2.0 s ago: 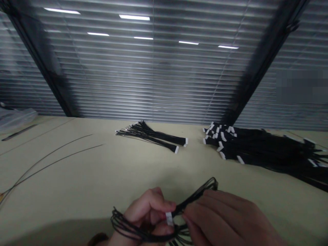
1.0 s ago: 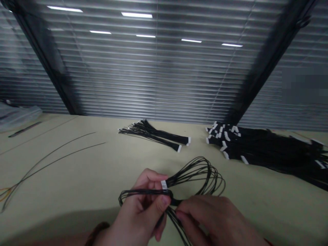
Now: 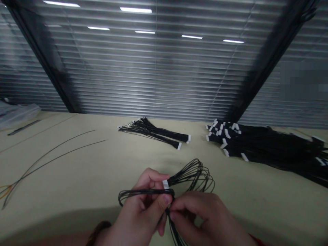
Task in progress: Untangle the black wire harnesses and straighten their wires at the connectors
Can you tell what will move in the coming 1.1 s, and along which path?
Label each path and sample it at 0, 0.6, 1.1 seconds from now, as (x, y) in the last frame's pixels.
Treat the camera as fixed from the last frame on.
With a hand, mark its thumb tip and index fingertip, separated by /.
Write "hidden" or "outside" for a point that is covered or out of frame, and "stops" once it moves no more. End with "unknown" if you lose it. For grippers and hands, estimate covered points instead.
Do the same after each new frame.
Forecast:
right hand: (174, 213)/(165, 223) (179, 214)/(173, 219) (181, 214)/(174, 221)

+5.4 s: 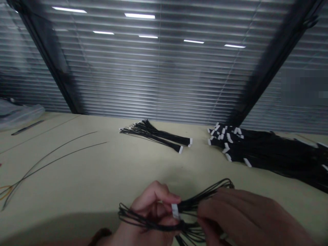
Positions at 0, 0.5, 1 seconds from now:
black wire harness with white connectors: (176, 213) (173, 194) (173, 196)
left hand: (179, 219)/(176, 205) (182, 201)/(176, 199) (181, 200)/(173, 198)

